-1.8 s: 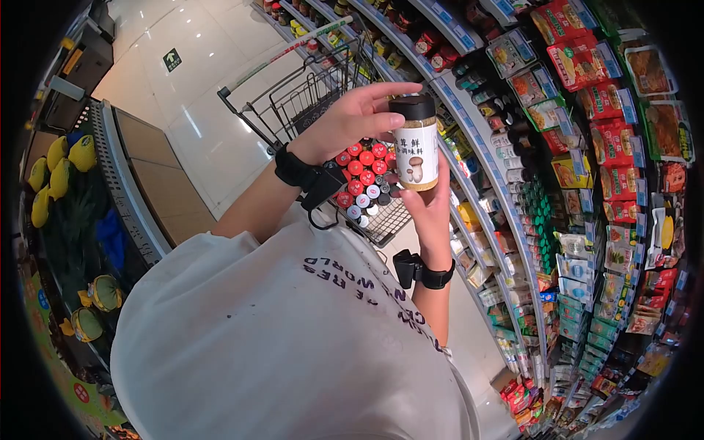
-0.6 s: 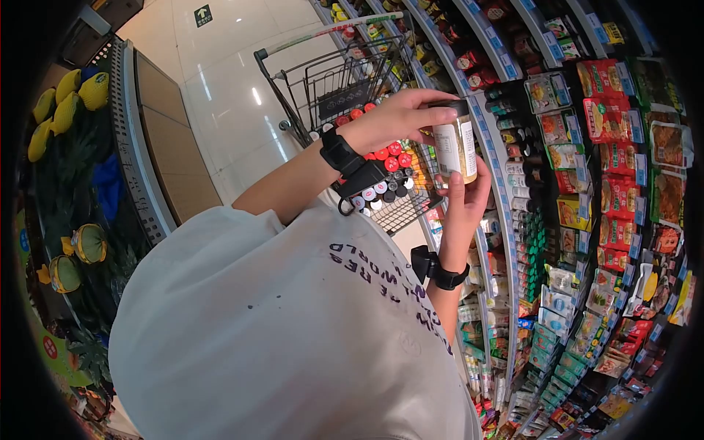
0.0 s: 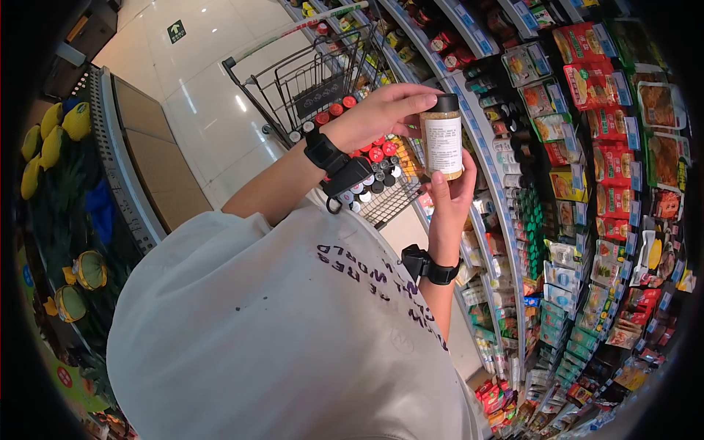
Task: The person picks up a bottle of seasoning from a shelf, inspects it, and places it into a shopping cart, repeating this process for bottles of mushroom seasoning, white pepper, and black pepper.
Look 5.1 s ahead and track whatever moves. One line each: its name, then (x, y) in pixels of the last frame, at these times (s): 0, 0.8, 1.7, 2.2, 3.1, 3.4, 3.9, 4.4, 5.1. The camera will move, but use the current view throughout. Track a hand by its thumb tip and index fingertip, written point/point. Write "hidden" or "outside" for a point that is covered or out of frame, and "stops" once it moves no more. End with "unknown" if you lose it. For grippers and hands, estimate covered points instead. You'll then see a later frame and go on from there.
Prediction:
black-capped mushroom seasoning jar: (442, 137) (433, 135) (425, 134) (424, 138) (445, 168) (436, 187) (409, 206) (378, 210) (364, 211)
left hand: (429, 98)/(441, 98) (419, 97)/(432, 99) (425, 107)/(438, 103) (427, 118)/(441, 108) (441, 149)/(454, 137) (438, 175)/(439, 170) (416, 200)/(407, 197) (383, 207)/(369, 203) (371, 213)/(361, 213)
right hand: (440, 169)/(457, 148) (452, 168)/(440, 146) (436, 167)/(441, 149) (439, 172)/(430, 153) (459, 190)/(447, 181) (456, 196)/(431, 201) (422, 212)/(409, 210) (383, 215)/(384, 210) (365, 209)/(373, 215)

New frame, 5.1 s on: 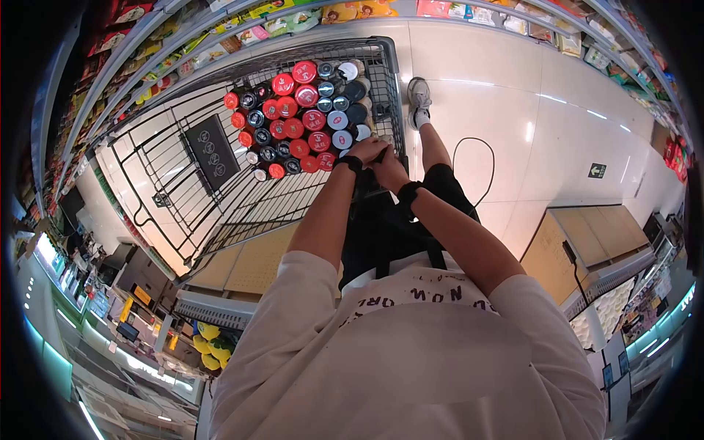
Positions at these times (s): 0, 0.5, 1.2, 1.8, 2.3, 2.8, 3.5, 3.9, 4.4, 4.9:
black-capped mushroom seasoning jar: (377, 152) (388, 139) (384, 141) hidden hidden hidden hidden hidden hidden hidden
black-capped mushroom seasoning jar: hidden hidden hidden hidden hidden hidden (334, 173) (231, 282) (246, 332) (280, 343)
left hand: (387, 141)/(383, 145) (391, 132)/(385, 131) (391, 148)/(382, 131) (363, 55)/(360, 43) unknown
right hand: (370, 163)/(390, 144) (374, 158)/(378, 154) (389, 179)/(372, 162) (435, 42)/(415, 41) unknown

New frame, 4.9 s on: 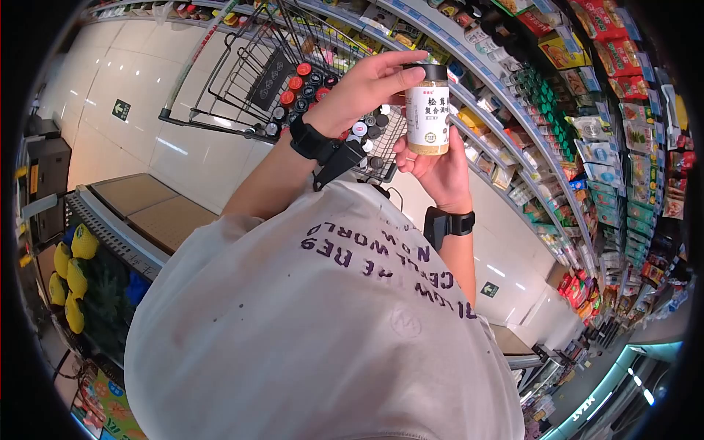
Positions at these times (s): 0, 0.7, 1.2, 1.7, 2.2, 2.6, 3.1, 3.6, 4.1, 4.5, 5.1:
black-capped mushroom seasoning jar: (427, 109) (406, 114) (411, 103) (416, 104) (433, 121) (475, 133) (501, 155) (514, 166) (516, 185) (513, 179) (509, 179)
left hand: (418, 72)/(428, 60) (388, 79)/(409, 68) (404, 76)/(415, 78) (404, 73)/(411, 74) (427, 84)/(445, 93) (497, 113)/(506, 116) (551, 154)/(540, 145) (559, 174)/(548, 162) (567, 202)/(561, 186) (553, 191)/(547, 179) (546, 189)/(538, 180)
right hand: (455, 124)/(406, 117) (434, 127)/(382, 128) (434, 122)/(393, 116) (439, 119)/(387, 116) (459, 146)/(427, 125) (516, 166)/(474, 145) (542, 189)/(514, 173) (550, 214)/(538, 188) (555, 227)/(526, 204) (555, 220)/(529, 198) (551, 222)/(527, 202)

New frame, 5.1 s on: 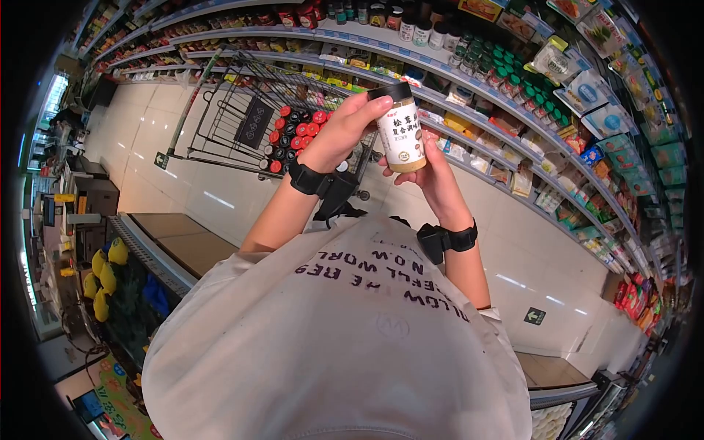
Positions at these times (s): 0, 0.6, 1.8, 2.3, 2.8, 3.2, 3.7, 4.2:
black-capped mushroom seasoning jar: (398, 128) (394, 132) (380, 132) (355, 120) (322, 120) (337, 141) (354, 158) (358, 164)
left hand: (385, 98)/(403, 103) (377, 105)/(390, 100) (356, 112)/(366, 96) (331, 105)/(334, 91) (306, 122)/(309, 119) (337, 137)/(333, 142) (360, 163)/(353, 156) (356, 167)/(358, 162)
right hand: (430, 139)/(398, 133) (421, 140)/(397, 134) (391, 150)/(390, 134) (378, 129)/(377, 117) (347, 108)/(342, 113) (341, 148)/(344, 148) (343, 165)/(343, 162) (343, 173)/(342, 171)

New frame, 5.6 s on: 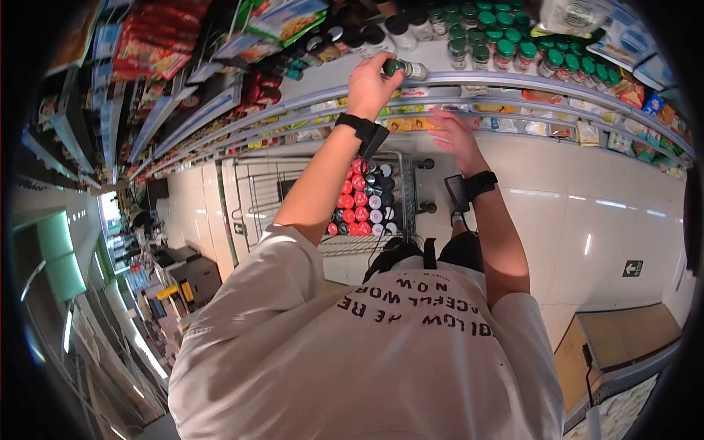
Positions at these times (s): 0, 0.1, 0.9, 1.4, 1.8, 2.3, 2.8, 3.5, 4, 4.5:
small green-capped pepper bottle: (405, 69) (373, 113) (264, 280) (243, 301) (240, 308) (233, 310) (238, 298) (246, 297) (246, 295) (249, 287)
left hand: (402, 74)/(394, 60) (365, 120)/(357, 104) (248, 283)/(250, 272) (221, 295)/(223, 281) (219, 302)/(220, 287) (214, 305)/(210, 286) (222, 296)/(220, 275) (226, 294)/(231, 278) (226, 294)/(232, 277) (229, 283)/(239, 269)
right hand: (445, 118)/(434, 112) (426, 141)/(416, 135) (268, 280)/(275, 269) (248, 306)/(253, 297) (244, 309)/(251, 308) (234, 320)/(247, 305) (244, 311)/(252, 299) (251, 304)/(263, 298) (253, 302)/(263, 295) (256, 298)/(265, 290)

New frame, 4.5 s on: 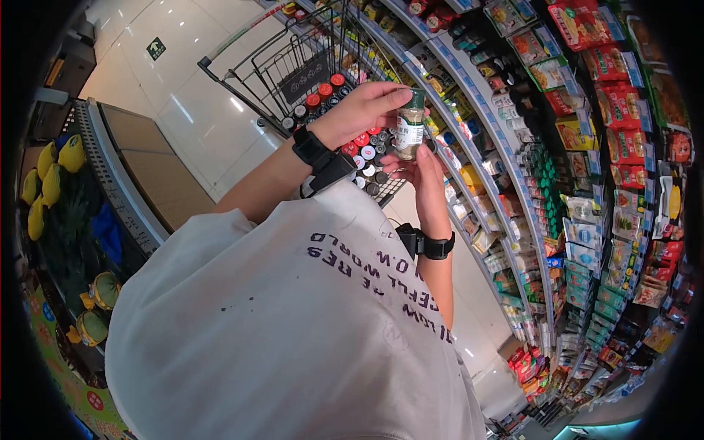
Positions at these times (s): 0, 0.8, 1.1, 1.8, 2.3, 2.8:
small green-capped pepper bottle: (410, 124) (410, 130) (420, 130) (426, 135) (438, 140) (412, 158)
left hand: (405, 90)/(421, 97) (405, 90)/(427, 98) (411, 94)/(431, 99) (419, 112)/(427, 103) (429, 139)/(433, 129) (408, 164)/(412, 154)
right hand: (416, 147)/(398, 144) (411, 153)/(399, 147) (408, 155)/(412, 147) (414, 155)/(435, 147) (438, 165)/(452, 155) (399, 168)/(393, 167)

